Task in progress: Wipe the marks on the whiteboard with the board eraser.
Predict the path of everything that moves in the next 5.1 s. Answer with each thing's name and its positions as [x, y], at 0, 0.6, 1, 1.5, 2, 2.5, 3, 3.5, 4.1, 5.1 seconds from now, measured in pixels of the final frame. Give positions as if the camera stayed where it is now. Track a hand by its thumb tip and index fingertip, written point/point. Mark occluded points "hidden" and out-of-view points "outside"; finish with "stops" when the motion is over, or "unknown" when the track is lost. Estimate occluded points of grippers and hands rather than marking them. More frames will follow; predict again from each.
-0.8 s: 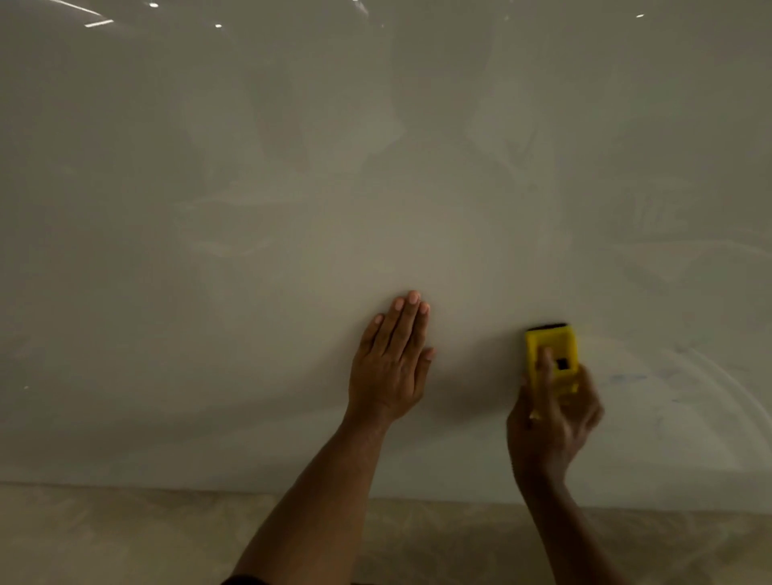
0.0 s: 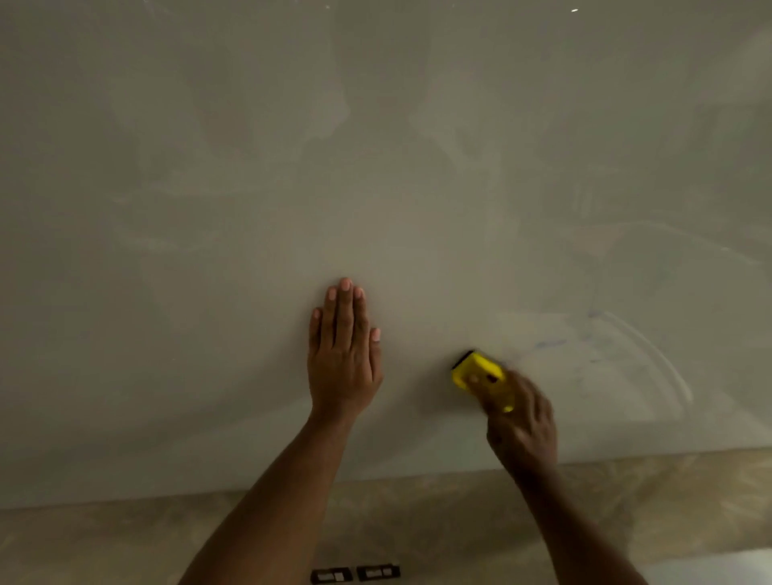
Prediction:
yellow board eraser: [489, 386] [491, 362] [590, 348] [563, 312] [573, 321] [612, 331] [565, 395] [615, 389] [683, 337] [556, 364]
left hand: [370, 327]/[347, 288] [370, 337]/[350, 298] [391, 326]/[352, 299] [422, 314]/[397, 279] [483, 293]/[481, 249] [531, 260]/[545, 214] [529, 272]/[542, 226] [530, 278]/[540, 232] [562, 267]/[588, 218] [515, 288]/[539, 246]
right hand: [505, 407]/[478, 374] [506, 376]/[484, 348] [562, 365]/[580, 335] [562, 329]/[556, 299] [572, 347]/[569, 313] [598, 355]/[617, 320] [545, 412]/[579, 381] [593, 392]/[639, 375] [665, 335]/[726, 334] [545, 388]/[560, 354]

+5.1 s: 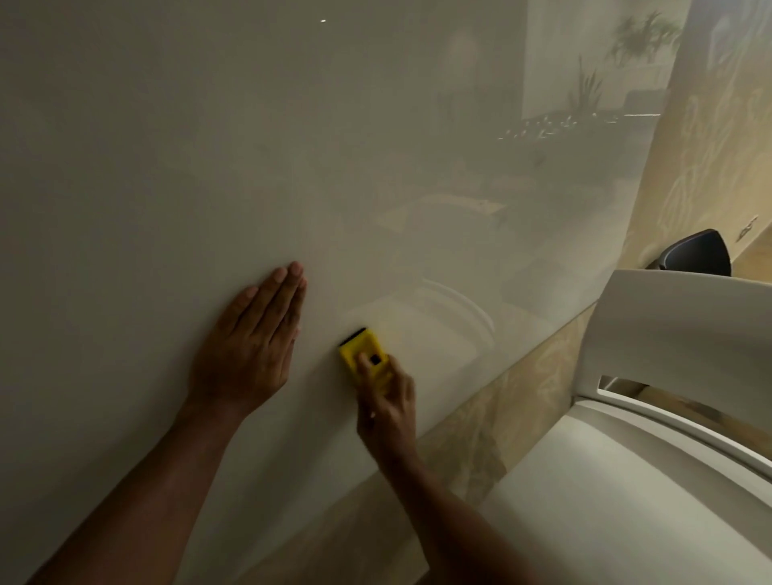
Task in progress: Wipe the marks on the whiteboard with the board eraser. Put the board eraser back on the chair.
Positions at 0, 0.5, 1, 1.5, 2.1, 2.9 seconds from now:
yellow board eraser: [370, 363] [434, 390] [329, 414] [351, 476] [585, 542] outside
left hand: [290, 317]/[291, 269] [277, 345]/[287, 299] [259, 367]/[289, 322] [333, 504]/[343, 442] [540, 568]/[563, 511] outside
right hand: [370, 388]/[368, 353] [422, 388]/[452, 382] [305, 432]/[342, 389] [345, 505]/[325, 473] outside/[601, 528] outside

